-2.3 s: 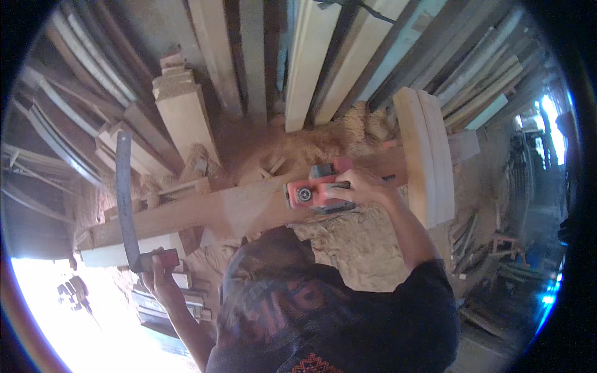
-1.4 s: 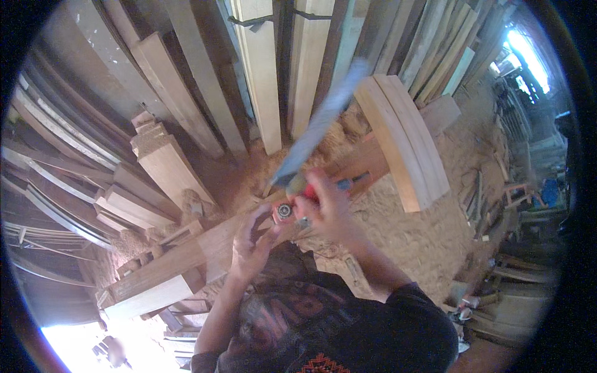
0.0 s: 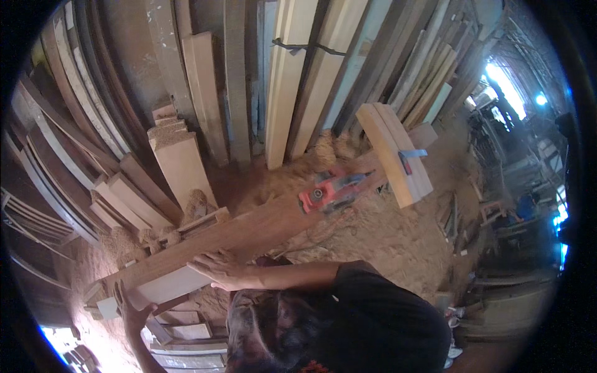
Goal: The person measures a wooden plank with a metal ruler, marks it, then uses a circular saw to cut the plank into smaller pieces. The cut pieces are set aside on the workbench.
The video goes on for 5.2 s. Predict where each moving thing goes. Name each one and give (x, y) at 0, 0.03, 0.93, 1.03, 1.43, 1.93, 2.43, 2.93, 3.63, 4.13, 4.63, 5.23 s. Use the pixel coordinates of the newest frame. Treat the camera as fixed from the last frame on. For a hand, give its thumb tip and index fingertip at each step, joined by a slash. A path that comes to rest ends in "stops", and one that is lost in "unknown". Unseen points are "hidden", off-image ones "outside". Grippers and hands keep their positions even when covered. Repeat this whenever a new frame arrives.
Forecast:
metal try square with red handle: (410, 155) (410, 155) (410, 155) (410, 155) (410, 155) (410, 155) (410, 155) (410, 155) (434, 167) (274, 242) (193, 291) (178, 298)
notched light wooden plank: (157, 290) (156, 290) (140, 269) (140, 268) (150, 272) (188, 275) (167, 282) (164, 279) (170, 280) stops
left hand: (154, 308)/(120, 281) (152, 310)/(121, 280) (154, 297)/(150, 295) (156, 296)/(155, 297) (178, 284)/(194, 287) (231, 268)/(245, 267) (195, 274)/(211, 273) (184, 282)/(186, 283) (207, 295)/(217, 289) (199, 276)/(204, 258) (224, 300)/(221, 300) (211, 304)/(200, 301)
right hand: (213, 288)/(189, 262) (213, 287)/(189, 262) (247, 256)/(238, 239) (256, 256)/(248, 241) (239, 268)/(228, 251) (256, 256)/(245, 237) (215, 264)/(204, 247) (343, 153)/(344, 151) (414, 164)/(421, 158) (283, 244)/(268, 229) (201, 267)/(193, 257) (179, 265)/(178, 262)

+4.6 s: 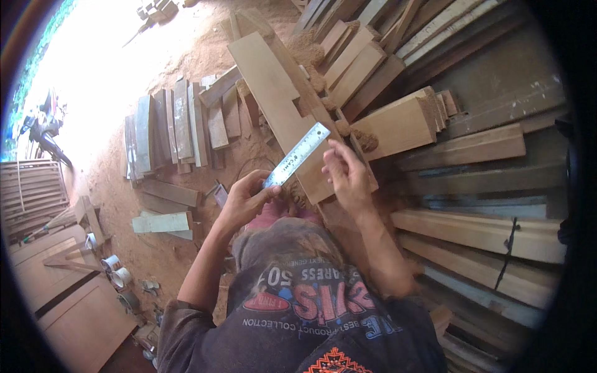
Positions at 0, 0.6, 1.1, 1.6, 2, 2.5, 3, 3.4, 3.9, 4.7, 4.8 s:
metal try square with red handle: (297, 157) (268, 122) (288, 146) (274, 107) (268, 108) (267, 109) (266, 111) (279, 134) (319, 203) stops
left hand: (277, 187)/(273, 180) (262, 166)/(261, 150) (256, 181)/(253, 174) (270, 151)/(269, 136) (273, 151)/(271, 135) (274, 151)/(272, 137) (275, 151)/(273, 136) (282, 172)/(283, 155) (307, 223)/(304, 206) stops
right hand: (321, 161)/(324, 147) (304, 125)/(305, 122) (305, 149)/(308, 145) (302, 122)/(305, 120) (304, 124)/(305, 122) (303, 123)/(305, 121) (303, 121)/(305, 119) (316, 144)/(318, 141) (339, 199)/(339, 193) (338, 193)/(334, 198) (337, 193)/(334, 201)

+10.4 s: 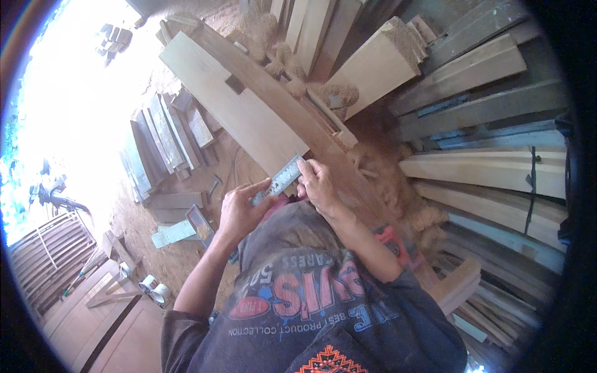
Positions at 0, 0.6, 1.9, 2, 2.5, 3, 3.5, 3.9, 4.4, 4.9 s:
metal try square with red handle: (281, 180) (280, 176) (430, 172) (461, 236) (421, 323) hidden hidden hidden hidden hidden
left hand: (275, 200)/(267, 181) (273, 197)/(264, 180) (339, 174)/(335, 132) (329, 172)/(328, 135) (267, 167)/(267, 153) (266, 186)/(266, 178) (261, 266)/(262, 264) (287, 261)/(289, 260) (240, 265)/(241, 260) (283, 283)/(284, 281)
right hand: (300, 158)/(299, 175) (296, 156)/(298, 171) (379, 209)/(380, 200) (431, 240)/(431, 234) (423, 308)/(420, 308) (466, 243)/(472, 242) (279, 158)/(277, 113) (292, 143)/(284, 102) (301, 201)/(300, 187) (289, 202)/(294, 196)

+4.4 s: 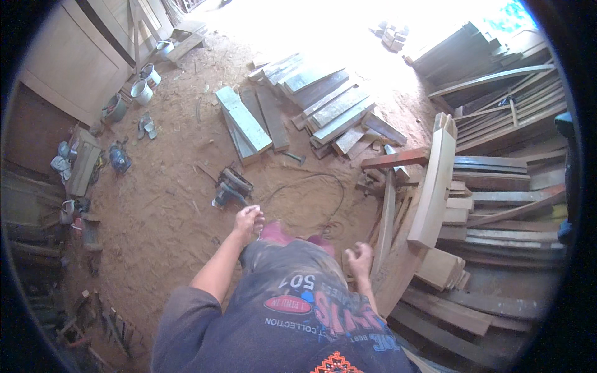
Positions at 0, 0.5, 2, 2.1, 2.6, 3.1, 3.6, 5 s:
left hand: (256, 209)/(258, 209) (226, 256)/(228, 256) (182, 231)/(183, 232) (180, 236)/(182, 237) (202, 242)/(205, 243) (192, 235)/(193, 237) (212, 251)/(206, 242) (199, 252)/(195, 246)
right hand: (350, 252)/(358, 246) (334, 240)/(337, 243) (299, 230)/(303, 231) (298, 229)/(301, 231) (261, 203)/(265, 208) (282, 243)/(283, 248) (286, 248)/(285, 254) (236, 208)/(242, 197)

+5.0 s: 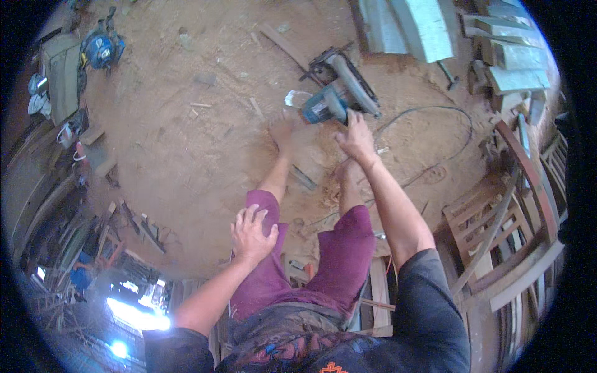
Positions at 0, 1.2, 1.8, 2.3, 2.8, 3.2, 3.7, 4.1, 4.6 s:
notched light wooden plank: (530, 276) (530, 276) (530, 276) (530, 276) (530, 276) (528, 274) (534, 251) (530, 253) (529, 250)
blue circular saw with wooden guide fence: (338, 91) (426, 309) (461, 354) (465, 347) (468, 338) (467, 335) (472, 343) stops
left hand: (273, 228)/(263, 212) (335, 211)/(324, 189) (490, 289)/(486, 265) (482, 294)/(487, 269) (480, 290)/(486, 267) (483, 287)/(485, 268) (471, 269)/(498, 251) (479, 267)/(501, 247) (522, 250)/(521, 231)
right hand: (336, 133)/(348, 113) (408, 318)/(418, 296) (452, 360)/(458, 345) (456, 349)/(457, 342) (457, 343)/(458, 337) (455, 342)/(456, 336) (454, 351)/(451, 348) stops

